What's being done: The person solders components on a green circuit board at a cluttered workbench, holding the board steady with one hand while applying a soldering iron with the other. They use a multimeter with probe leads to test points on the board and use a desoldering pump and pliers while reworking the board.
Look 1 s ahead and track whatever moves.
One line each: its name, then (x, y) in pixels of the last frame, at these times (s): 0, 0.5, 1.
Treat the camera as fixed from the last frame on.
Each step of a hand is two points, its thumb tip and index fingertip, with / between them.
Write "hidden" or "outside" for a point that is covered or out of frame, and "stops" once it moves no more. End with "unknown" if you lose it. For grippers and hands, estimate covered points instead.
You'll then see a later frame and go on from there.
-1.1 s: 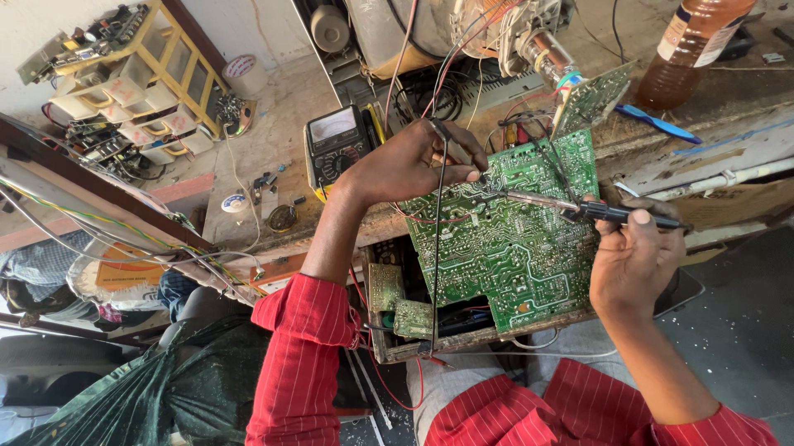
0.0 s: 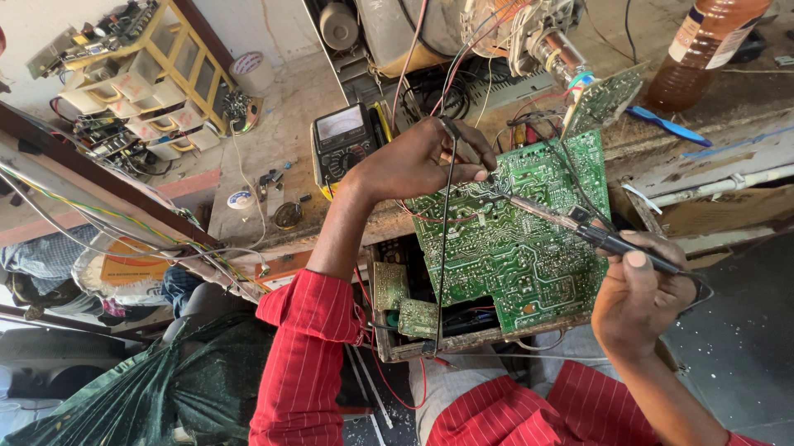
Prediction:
right hand: (637, 255)/(632, 242) (632, 259)/(629, 249) (647, 262)/(637, 261)

